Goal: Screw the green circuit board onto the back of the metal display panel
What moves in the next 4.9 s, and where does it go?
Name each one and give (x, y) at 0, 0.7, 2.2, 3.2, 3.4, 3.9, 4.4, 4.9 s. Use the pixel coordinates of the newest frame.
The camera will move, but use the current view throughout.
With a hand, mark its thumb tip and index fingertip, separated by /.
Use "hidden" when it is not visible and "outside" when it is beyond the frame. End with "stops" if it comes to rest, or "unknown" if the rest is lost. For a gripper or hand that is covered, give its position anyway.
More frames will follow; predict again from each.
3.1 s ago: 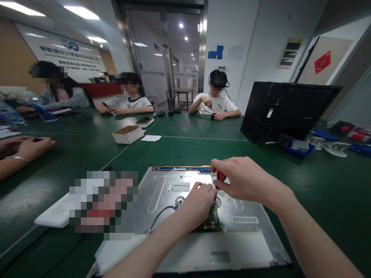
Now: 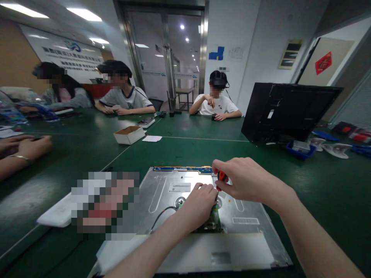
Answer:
orange and black screwdriver: (221, 181) (221, 181) (222, 180) (220, 179) (221, 179) (222, 181) (222, 179) (226, 175)
left hand: (207, 201)/(213, 203) (210, 200)/(215, 202) (210, 201)/(214, 201) (215, 200)/(215, 200) (214, 199)/(216, 198) (212, 201)/(215, 200) (210, 201)/(214, 201) (213, 201)/(214, 202)
right hand: (219, 181)/(218, 177) (217, 182)/(218, 178) (214, 177)/(221, 176) (219, 181)/(218, 178) (221, 180)/(219, 177) (220, 180)/(219, 177) (219, 179)/(220, 175) (224, 174)/(224, 170)

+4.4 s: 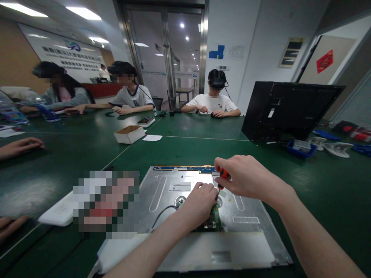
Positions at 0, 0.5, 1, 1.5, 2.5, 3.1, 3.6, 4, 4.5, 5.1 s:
orange and black screwdriver: (223, 178) (227, 174) (236, 167) (237, 166) (238, 166) (239, 169) (242, 199) (235, 204) (232, 208) (230, 210)
left hand: (210, 200)/(214, 200) (213, 200)/(215, 201) (182, 173)/(185, 172) (186, 180)/(187, 184) (219, 225)/(222, 230) (220, 231)/(222, 235) (220, 228)/(224, 232) (219, 228)/(223, 230) (220, 233)/(227, 229) (220, 231)/(227, 227)
right hand: (219, 178)/(221, 175) (224, 173)/(225, 169) (232, 166)/(234, 162) (234, 166)/(235, 162) (234, 166)/(234, 160) (235, 172)/(234, 164) (242, 204)/(231, 196) (235, 209)/(228, 205) (234, 210)/(233, 211) (232, 210)/(231, 211)

